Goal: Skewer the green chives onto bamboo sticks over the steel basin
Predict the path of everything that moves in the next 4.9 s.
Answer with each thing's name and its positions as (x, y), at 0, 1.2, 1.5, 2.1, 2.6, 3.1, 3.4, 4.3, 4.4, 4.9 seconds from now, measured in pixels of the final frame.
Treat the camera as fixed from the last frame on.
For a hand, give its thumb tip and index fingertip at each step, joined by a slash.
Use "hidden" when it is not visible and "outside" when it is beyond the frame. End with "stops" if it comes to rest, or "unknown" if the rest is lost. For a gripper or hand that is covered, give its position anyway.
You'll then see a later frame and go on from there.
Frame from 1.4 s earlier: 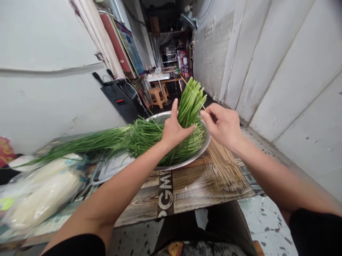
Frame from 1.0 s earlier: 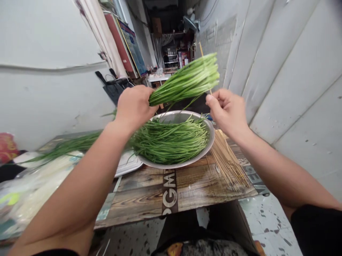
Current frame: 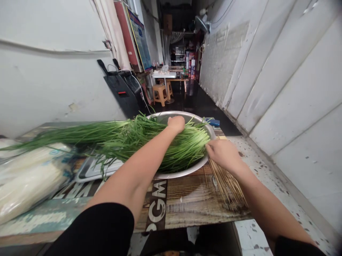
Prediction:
green chives on a bamboo skewer: (184, 142) (183, 146) (183, 147) (188, 147) stops
left hand: (184, 127)/(184, 126) (201, 138)/(199, 133) (199, 145)/(200, 140) (194, 125)/(196, 122) (194, 125)/(196, 121) (194, 125)/(196, 121) (194, 125)/(197, 121) (196, 126)/(199, 122) (197, 128)/(201, 125) (190, 131)/(191, 132)
right hand: (209, 145)/(212, 152) (210, 139)/(207, 142) (210, 140)/(207, 143) (210, 140)/(207, 143) (210, 140)/(207, 144) stops

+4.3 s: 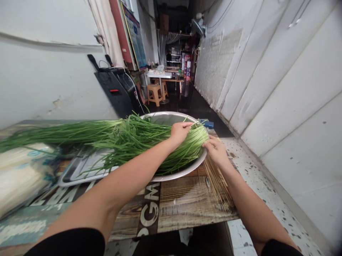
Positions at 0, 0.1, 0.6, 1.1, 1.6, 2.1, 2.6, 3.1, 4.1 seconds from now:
left hand: (191, 128)/(193, 124) (192, 130)/(196, 127) (184, 133)/(186, 134) (187, 135)/(190, 135) (187, 125)/(188, 125) (184, 132)/(186, 134) (190, 125)/(192, 127) (190, 125)/(193, 124) (190, 126)/(192, 124)

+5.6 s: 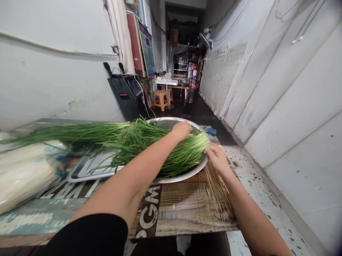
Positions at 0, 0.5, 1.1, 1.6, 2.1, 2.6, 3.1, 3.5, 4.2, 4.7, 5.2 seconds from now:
left hand: (189, 133)/(191, 133) (189, 128)/(190, 129) (195, 131)/(195, 133) (195, 130)/(196, 133) (195, 130)/(196, 133) (196, 130)/(196, 132) (196, 130)/(196, 132) (196, 131)/(196, 132) (193, 130)/(194, 130) (192, 134)/(194, 133) (194, 134)/(194, 134)

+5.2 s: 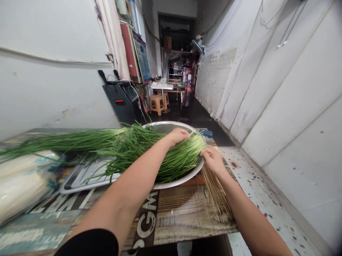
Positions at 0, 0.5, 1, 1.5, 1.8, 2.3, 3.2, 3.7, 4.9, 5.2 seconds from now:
green chives on a bamboo skewer: (182, 152) (183, 151) (183, 152) (183, 152) (183, 152) (183, 152) (183, 153) (183, 151) (177, 147) (174, 146)
left hand: (190, 137)/(190, 137) (190, 137)/(192, 135) (191, 135)/(193, 135) (190, 135)/(193, 135) (191, 135)/(193, 135) (191, 135)/(193, 134) (190, 138)/(193, 136) (191, 138)/(194, 138) (181, 127)/(182, 125) (192, 140)/(195, 140)
right hand: (203, 152)/(200, 156) (203, 152)/(201, 157) (203, 152)/(200, 156) (203, 152)/(200, 157) (203, 152)/(200, 157) (203, 152)/(200, 156) (203, 152)/(200, 157) (203, 152)/(200, 156) (204, 150)/(200, 154) (205, 144)/(201, 149)

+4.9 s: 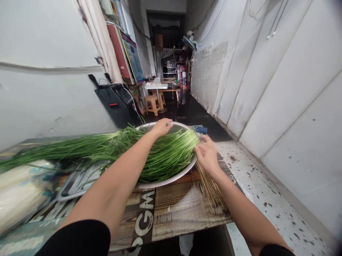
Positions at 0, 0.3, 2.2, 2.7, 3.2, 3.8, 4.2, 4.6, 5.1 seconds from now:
green chives on a bamboo skewer: (172, 146) (167, 145) (78, 144) (73, 145) stops
left hand: (175, 126)/(176, 123) (184, 137)/(188, 138) (60, 147)/(60, 133) (142, 144)/(145, 130) (165, 176)/(178, 153) (166, 175)/(179, 153) (171, 178)/(181, 152) (181, 174)/(188, 155) (180, 174)/(188, 154)
right hand: (197, 147)/(194, 151) (197, 141)/(193, 146) (90, 136)/(97, 139) (198, 126)/(197, 134) (217, 166)/(221, 171) (217, 166)/(219, 170) (222, 162)/(223, 168) unknown

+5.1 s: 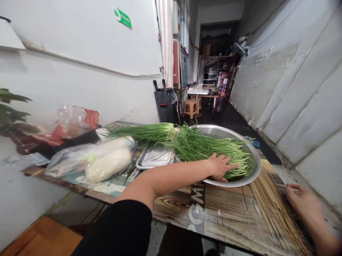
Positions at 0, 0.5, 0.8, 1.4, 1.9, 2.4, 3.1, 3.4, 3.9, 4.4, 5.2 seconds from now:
thin bamboo skewer: (286, 181) (303, 162) (269, 150) (267, 158) (262, 160) (261, 158) (257, 168) stops
left hand: (228, 182)/(238, 165) (227, 181)/(236, 168) (232, 150)/(233, 145) (238, 170)/(233, 165) (240, 165)/(240, 163) (234, 148)/(234, 148) (237, 142)/(237, 142) stops
right hand: (285, 186)/(286, 188) (298, 169)/(287, 164) (265, 147)/(264, 142) (266, 155)/(263, 150) (261, 155)/(255, 149) (256, 157)/(251, 150) (251, 161)/(244, 154) stops

